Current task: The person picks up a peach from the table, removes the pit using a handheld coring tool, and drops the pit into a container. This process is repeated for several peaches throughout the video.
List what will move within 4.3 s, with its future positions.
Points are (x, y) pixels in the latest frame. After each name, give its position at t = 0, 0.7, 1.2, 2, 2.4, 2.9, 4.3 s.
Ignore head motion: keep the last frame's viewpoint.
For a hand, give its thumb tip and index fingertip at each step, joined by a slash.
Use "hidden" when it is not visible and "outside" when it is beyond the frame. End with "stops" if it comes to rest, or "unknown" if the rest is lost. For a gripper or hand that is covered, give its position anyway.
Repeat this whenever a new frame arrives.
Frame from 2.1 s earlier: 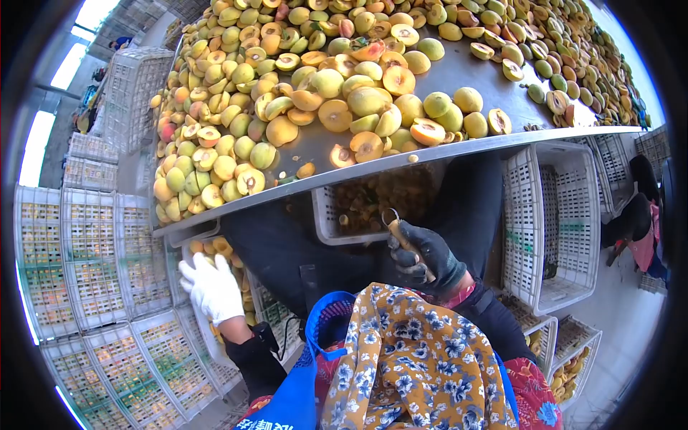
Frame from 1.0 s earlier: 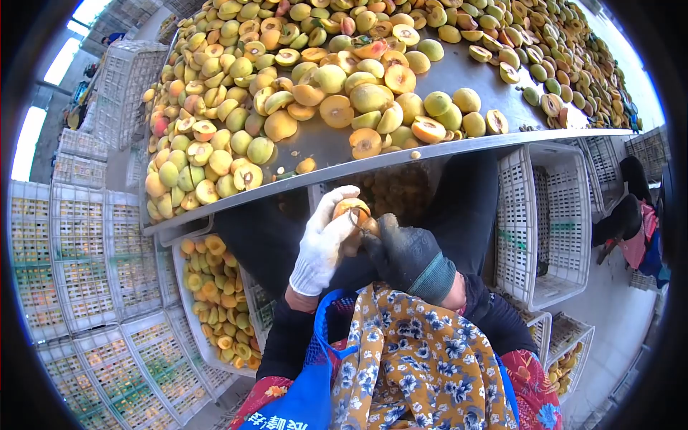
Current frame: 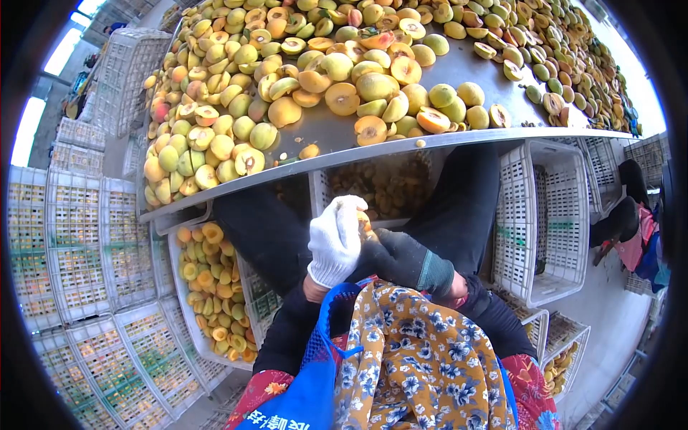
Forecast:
coring tool with metal loop: (368, 230) (376, 225) (411, 221) (416, 221) (417, 196) (406, 217) (396, 243)
orange peach half: (361, 221) (370, 207) (368, 198) hidden hidden hidden hidden
yellow-orange peach half: (370, 130) (370, 130) (370, 130) (373, 128) (379, 162) (399, 204) (396, 229)
left hand: (353, 208)/(362, 206) (347, 183)/(374, 194) (342, 174)/(376, 185) (381, 130)/(356, 122) (371, 138)/(385, 138) (392, 181)/(404, 185) (392, 203)/(410, 215)
right hand: (365, 247)/(357, 246) (381, 222)/(377, 246) (412, 195)/(404, 222) (411, 204)/(397, 220) (407, 217)/(417, 204) (400, 236)/(409, 231) (417, 276)/(390, 259)

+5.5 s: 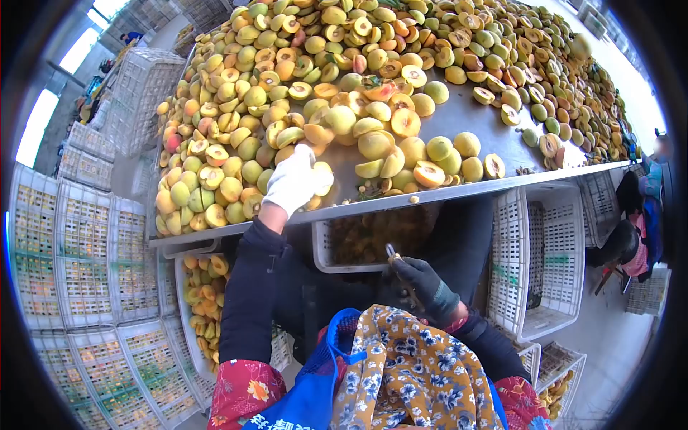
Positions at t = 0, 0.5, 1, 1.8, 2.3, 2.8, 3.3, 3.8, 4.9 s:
coring tool with metal loop: (398, 264) (365, 259) (362, 273) (364, 273) (363, 275) (370, 275) (369, 277) hidden hidden
yellow peach half: (320, 177) (347, 245) (350, 264) (356, 262) (354, 265) (359, 265) (358, 267) (364, 269) hidden
left hand: (325, 177)/(312, 155) (329, 238)/(331, 224) (331, 250)/(343, 243) (340, 251)/(346, 245) (340, 254)/(343, 246) (345, 257)/(348, 248) (341, 257)/(347, 250) (352, 260)/(351, 251) (368, 272)/(364, 264)
right hand: (393, 267)/(386, 270) (364, 275)/(374, 266) (359, 289)/(372, 278) (361, 291)/(371, 277) (359, 292)/(366, 282) (367, 295)/(377, 280) (365, 295)/(376, 284) (360, 294)/(359, 291) (370, 314)/(358, 306)

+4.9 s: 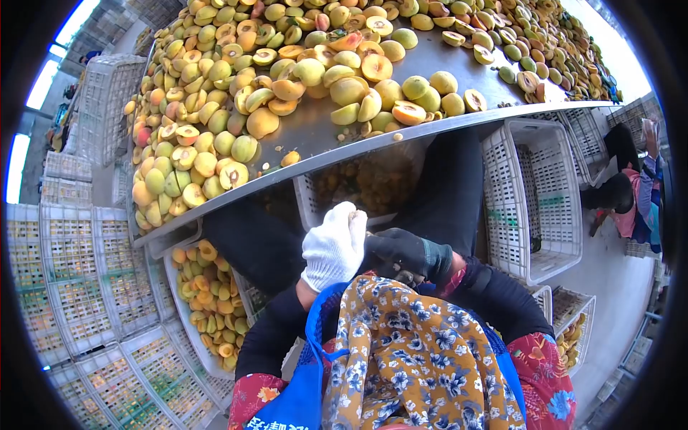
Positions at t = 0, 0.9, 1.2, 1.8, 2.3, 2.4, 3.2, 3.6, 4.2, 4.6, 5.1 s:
coring tool with metal loop: hidden (371, 241) (381, 252) (381, 224) (365, 193) (351, 193) (352, 214) (355, 219) (350, 220) stops
large yellow peach half: (262, 123) (262, 123) (262, 123) (262, 123) (280, 151) (299, 173) (341, 207) (328, 201) (334, 211) stops
left hand: (360, 218)/(355, 211) (354, 210)/(372, 209) (334, 200)/(355, 198) (228, 170)/(211, 162) (255, 145)/(272, 133) (267, 160)/(292, 149) (323, 202)/(323, 190) (316, 219)/(317, 185) (321, 209)/(322, 190) (322, 208)/(323, 189) (339, 209)/(318, 188)
right hand: (370, 265)/(356, 259) (378, 235)/(364, 248) (373, 223)/(363, 244) (374, 204)/(356, 221) (373, 219)/(356, 198) (358, 216)/(352, 196) (348, 226)/(348, 230) (353, 236)/(366, 232) (346, 229)/(346, 238) (349, 232)/(358, 231) (350, 225)/(345, 243)

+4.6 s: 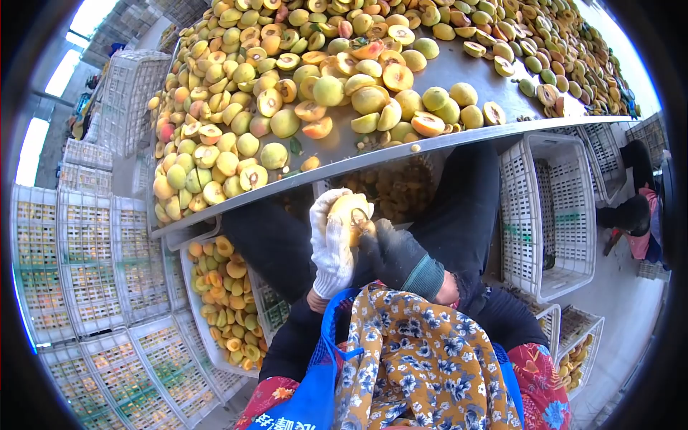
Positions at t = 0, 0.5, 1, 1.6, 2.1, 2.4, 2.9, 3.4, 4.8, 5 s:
coring tool with metal loop: (365, 226) (362, 226) (372, 235) (383, 245) (388, 250) (385, 241) (402, 218) (399, 225) (359, 232) (361, 230)
large yellow peach half: (351, 215) (348, 215) (354, 214) (375, 225) (378, 224) (376, 214) (202, 296) hidden hidden hidden
yellow-green peach half: (285, 123) (285, 123) (285, 123) (285, 123) (285, 123) (285, 123) (285, 123) (277, 114) (346, 215) (357, 214)
left hand: (337, 215)/(339, 195) (354, 216)/(334, 195) (356, 207)/(352, 197) (361, 211)/(373, 209) (365, 215)/(379, 208) (358, 207)/(373, 197) (209, 284)/(194, 291) (293, 126)/(283, 108) (333, 210)/(333, 196) (347, 215)/(341, 200)
right hand: (362, 239)/(371, 239) (363, 232)/(358, 249) (365, 234)/(361, 253) (380, 234)/(369, 245) (383, 229)/(375, 248) (389, 225)/(384, 248) (403, 201)/(400, 224) (395, 208)/(391, 229) (353, 242)/(346, 251) (359, 237)/(354, 259)

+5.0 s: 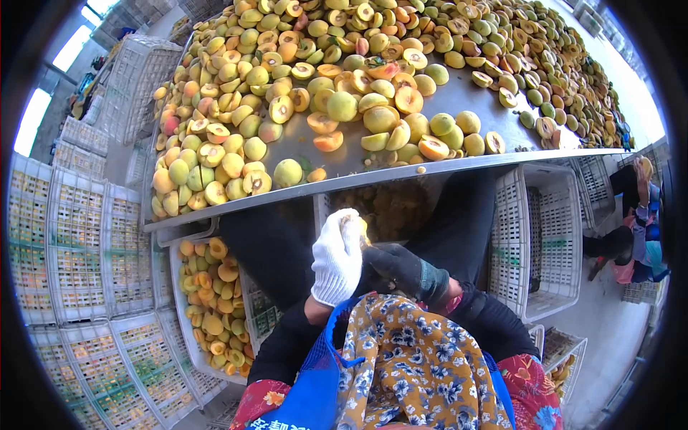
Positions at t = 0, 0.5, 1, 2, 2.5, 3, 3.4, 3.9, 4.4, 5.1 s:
coring tool with metal loop: (367, 243) (386, 266) (375, 272) (387, 221) (366, 225) (360, 236) (360, 238) (373, 254) (387, 272) (393, 235)
yellow-green peach half: (361, 228) (372, 239) (327, 247) hidden hidden hidden hidden hidden hidden hidden
red-blushed peach half: (328, 141) (328, 141) (328, 141) (331, 157) (355, 217) (352, 222) (352, 223) (363, 225) (374, 238) hidden
left hand: (355, 228)/(350, 213) (358, 226)/(375, 222) (299, 227)/(319, 223) (336, 154)/(334, 141) (343, 232)/(339, 198) (338, 214)/(343, 207) (338, 217)/(344, 211) (352, 218)/(359, 212) (359, 235)/(373, 223) (257, 171)/(235, 166)
right hand: (366, 250)/(357, 271) (386, 252)/(371, 264) (368, 249)/(359, 259) (386, 233)/(386, 233) (366, 245)/(376, 235) (355, 252)/(365, 250) (356, 259)/(364, 252) (369, 244)/(362, 264) (381, 253)/(364, 263) (390, 217)/(386, 235)

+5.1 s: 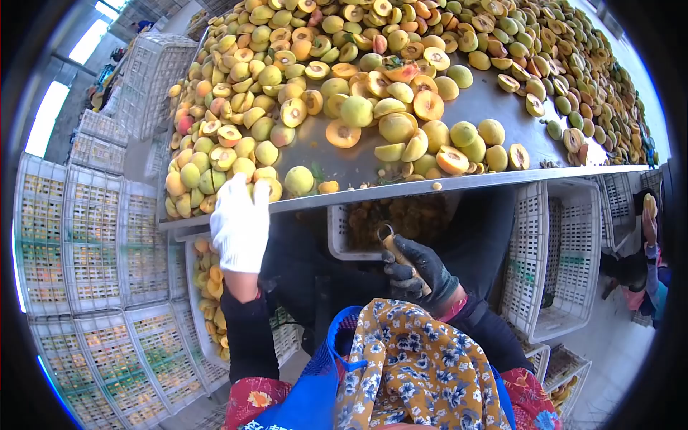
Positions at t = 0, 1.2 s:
coring tool with metal loop: (401, 257) (366, 250)
orange peach half: (343, 133) (349, 238)
left hand: (263, 184)/(241, 178) (336, 229)/(342, 216)
right hand: (399, 236)/(393, 256) (359, 267)/(372, 261)

